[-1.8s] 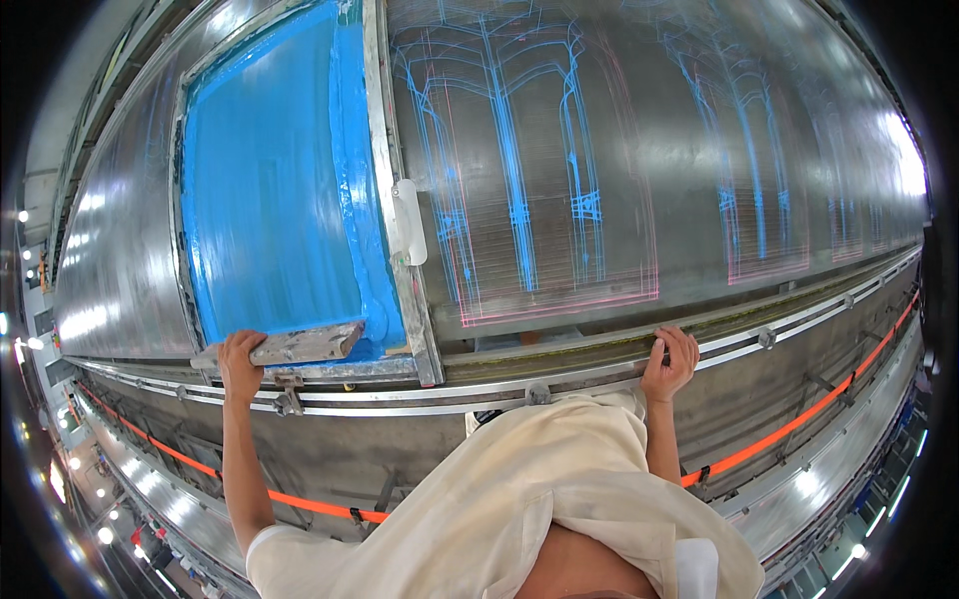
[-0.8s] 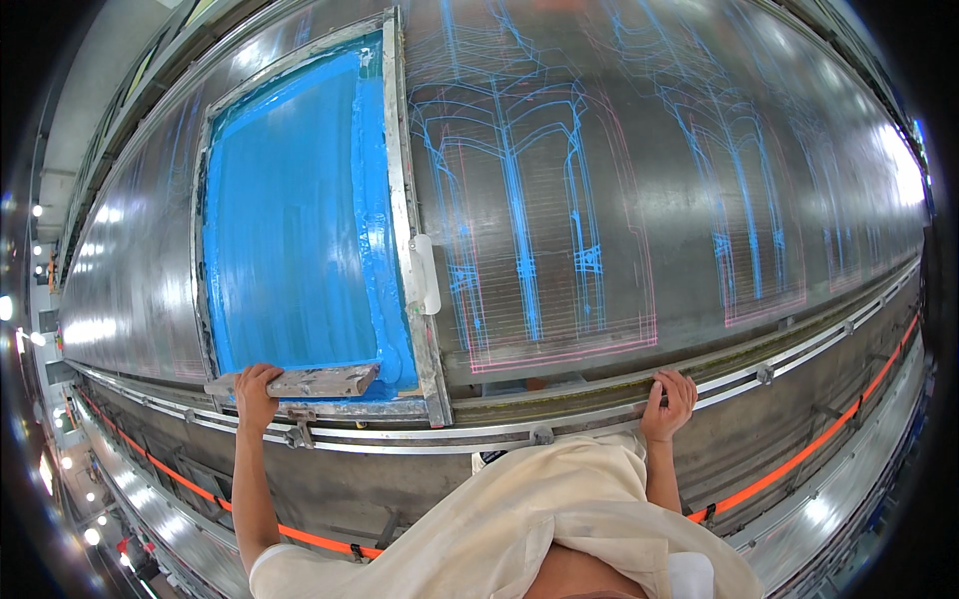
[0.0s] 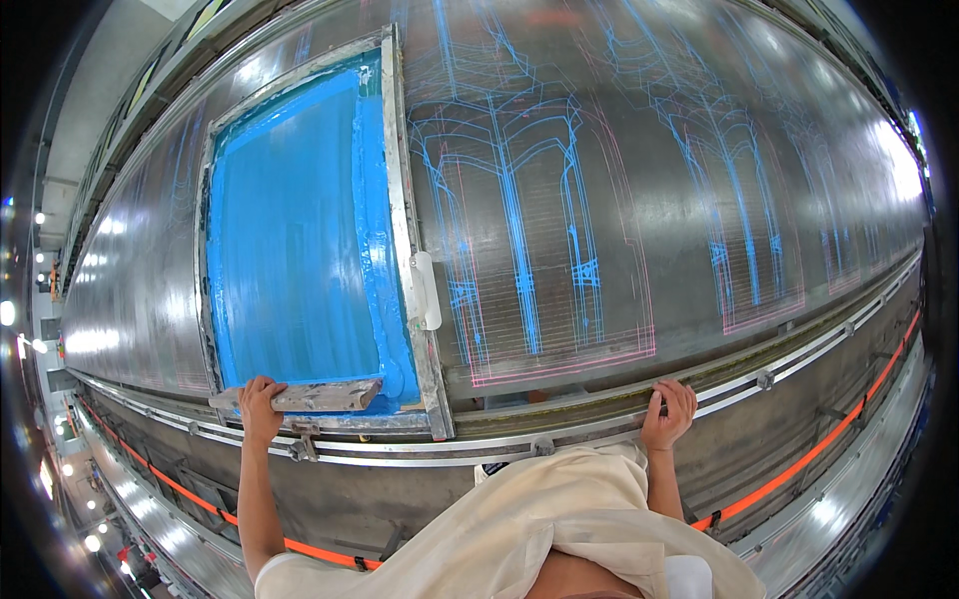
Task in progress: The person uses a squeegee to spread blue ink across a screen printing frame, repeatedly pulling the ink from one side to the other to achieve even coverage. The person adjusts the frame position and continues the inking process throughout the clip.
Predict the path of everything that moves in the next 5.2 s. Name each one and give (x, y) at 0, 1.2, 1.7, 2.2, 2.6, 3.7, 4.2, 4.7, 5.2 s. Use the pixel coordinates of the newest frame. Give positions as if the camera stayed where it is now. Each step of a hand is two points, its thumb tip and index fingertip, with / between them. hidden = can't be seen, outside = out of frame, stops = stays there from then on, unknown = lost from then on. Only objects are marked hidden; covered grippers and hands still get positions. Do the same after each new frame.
wooden squeegee: (298, 397) (299, 396) (298, 396) (299, 395) (295, 396) (304, 404) (304, 426) (284, 290) (281, 114)
left hand: (279, 404)/(282, 386) (275, 405)/(281, 386) (274, 405)/(281, 387) (274, 403)/(281, 385) (284, 404)/(287, 386) (303, 411)/(303, 394) (300, 430)/(301, 417) (274, 296)/(280, 284) (278, 123)/(278, 109)

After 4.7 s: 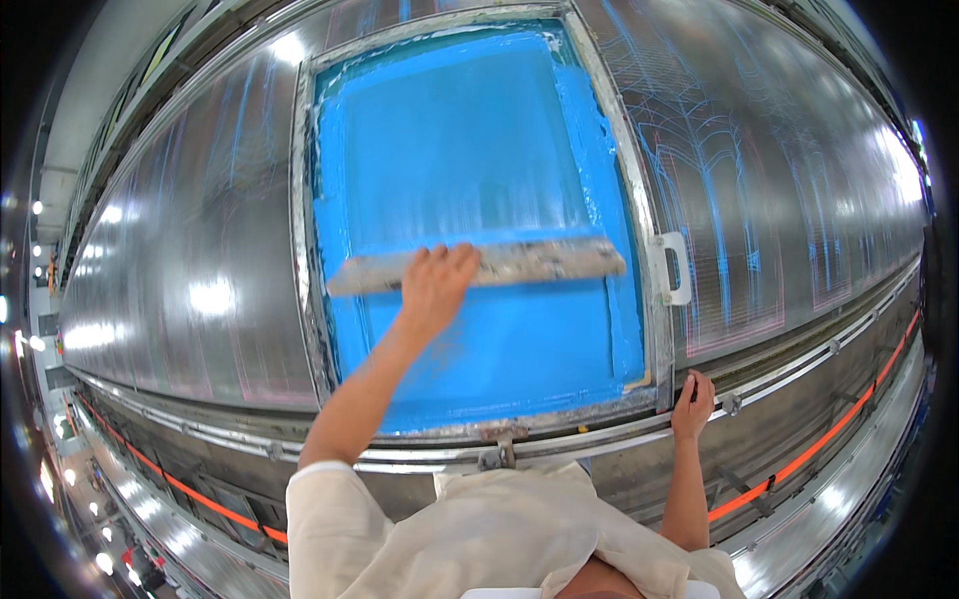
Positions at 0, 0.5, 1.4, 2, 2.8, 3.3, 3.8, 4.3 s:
wooden squeegee: (475, 265) (439, 59) (484, 413) (480, 409) (434, 405) (451, 405) (469, 432) (413, 123)
screen printing frame with blue ink: (470, 217) (470, 217) (470, 217) (467, 246) (431, 202) (447, 208) (445, 230) (437, 215)
left hand: (457, 273)/(471, 257) (436, 68)/(432, 53) (471, 421)/(485, 401) (483, 410)/(485, 400) (413, 421)/(425, 400) (431, 425)/(443, 403) (458, 442)/(467, 424) (405, 127)/(411, 116)
right hand: (690, 379)/(691, 375) (690, 392)/(691, 387) (692, 288)/(691, 276) (679, 217)/(671, 219) (627, 226)/(629, 221) (641, 225)/(641, 222) (643, 225)/(642, 225) (650, 239)/(651, 239)

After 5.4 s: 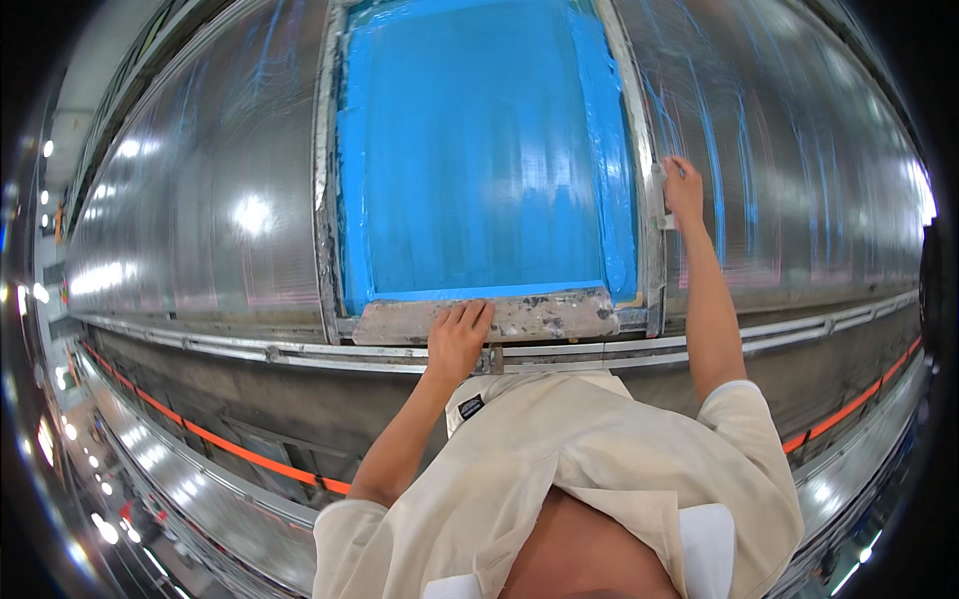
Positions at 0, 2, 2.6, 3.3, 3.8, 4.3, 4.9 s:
wooden squeegee: (485, 319) (393, 62) (389, 21) (414, 289) (405, 292) (385, 295) (393, 269)
screen printing frame with blue ink: (482, 153) (395, 97) (399, 107) (393, 136) (375, 140) (396, 126) (391, 121)
left hand: (477, 326)/(487, 306) (377, 70)/(385, 60) (388, 30)/(387, 21) (408, 292)/(413, 282) (392, 303)/(399, 291) (363, 305)/(374, 288) (374, 274)/(383, 257)
right hand: (665, 161)/(663, 160) (592, 148)/(595, 152) (599, 155)/(601, 157) (613, 130)/(610, 132) (624, 111)/(620, 109) (564, 133)/(563, 131) (577, 140)/(577, 139)

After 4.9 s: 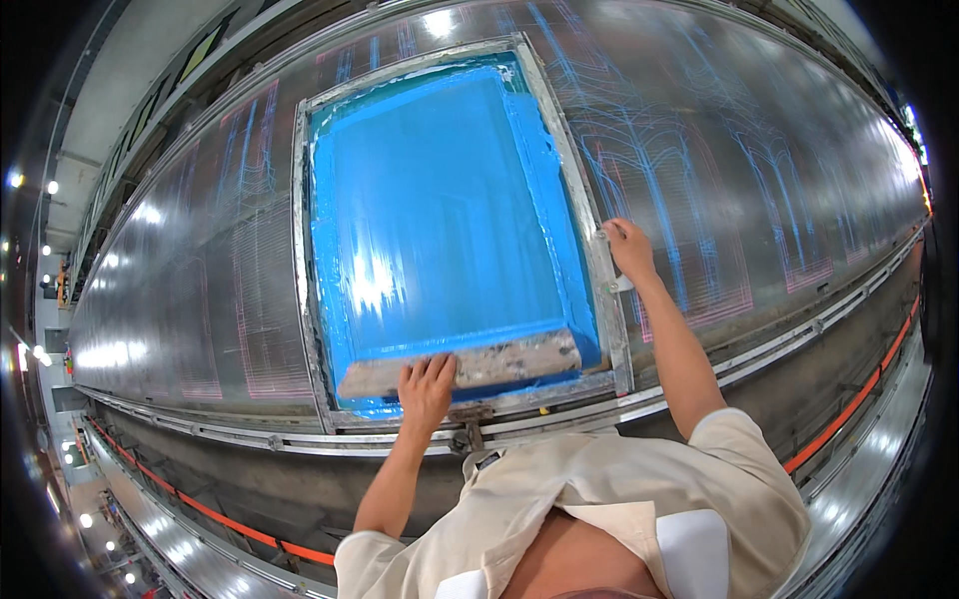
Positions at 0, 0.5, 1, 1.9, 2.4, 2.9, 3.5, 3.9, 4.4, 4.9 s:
wooden squeegee: (460, 367) (412, 118) (411, 133) (468, 393) (357, 391) (327, 382) (332, 412) (306, 215) (296, 94) (303, 238)
screen printing frame with blue ink: (445, 225) (444, 213) (445, 236) (448, 233) (343, 221) (317, 221) (323, 224) (330, 218) (331, 204) (326, 221)
left hand: (441, 373)/(450, 356) (407, 129)/(405, 123) (410, 147)/(404, 136) (468, 392)/(469, 386) (340, 397)/(345, 381) (307, 398)/(312, 377) (302, 420)/(310, 398) (278, 226)/(287, 207) (288, 104)/(287, 91) (283, 245)/(291, 227)
right hand: (609, 224)/(607, 223) (617, 237)/(617, 239) (621, 237)/(617, 239) (635, 210)/(632, 209) (529, 191)/(533, 193) (474, 200)/(478, 199) (473, 206)/(477, 210) (481, 209)/(489, 213) (482, 220)/(488, 221) (478, 207)/(481, 209)

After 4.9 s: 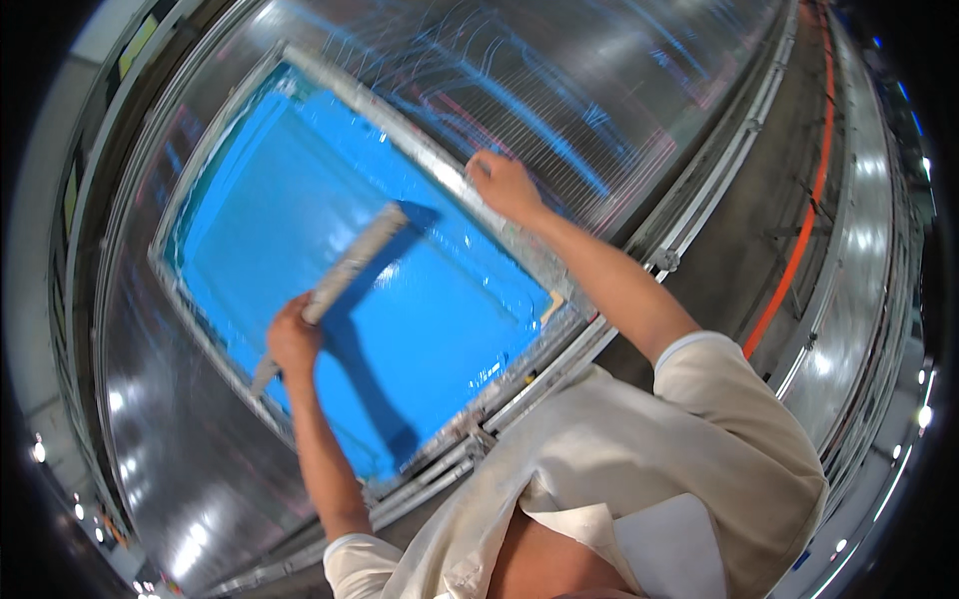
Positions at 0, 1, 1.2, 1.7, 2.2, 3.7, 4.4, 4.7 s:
wooden squeegee: (327, 294) (425, 412) stops
screen printing frame with blue ink: (345, 262) (376, 251) (377, 248) (375, 247) (361, 239) (346, 237) stops
left hand: (312, 313)/(310, 292) (413, 431)/(401, 415) (413, 433)/(401, 415) (414, 431)/(401, 417) (415, 434)/(406, 416) stops
right hand: (474, 167)/(473, 168) (460, 189)/(453, 186) (457, 190)/(451, 190) (458, 191)/(450, 180) stops

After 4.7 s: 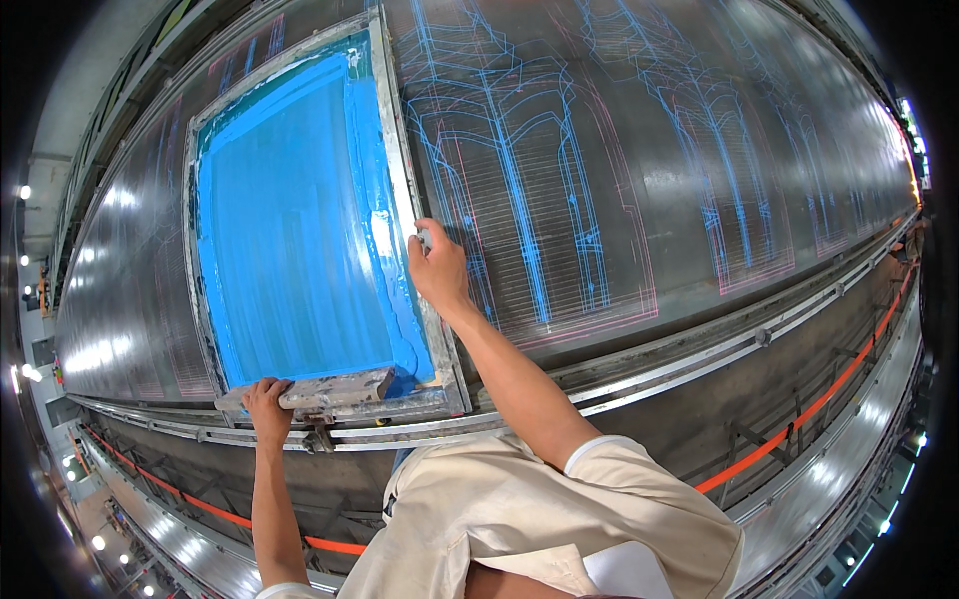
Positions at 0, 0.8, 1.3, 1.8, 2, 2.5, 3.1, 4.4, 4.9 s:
wooden squeegee: (304, 392) (305, 394) (305, 392) (305, 392) (305, 396) (308, 397) (303, 391) (192, 417) (180, 327)
screen printing frame with blue ink: (300, 226) (302, 227) (305, 226) (304, 226) (302, 231) (291, 255) (301, 239) (191, 272) (201, 273)
left hand: (284, 403)/(287, 383) (284, 404)/(287, 384) (286, 402)/(285, 383) (285, 401)/(286, 382) (287, 404)/(288, 385) (296, 399)/(300, 388) (299, 397)/(296, 386) (184, 421)/(179, 401) (181, 324)/(183, 322)
right hand: (414, 238)/(419, 224) (414, 238)/(420, 224) (413, 239)/(419, 227) (415, 237)/(421, 224) (413, 239)/(421, 224) (439, 218)/(443, 212) (468, 189)/(469, 186) (292, 240)/(304, 234) (292, 243)/(307, 239)

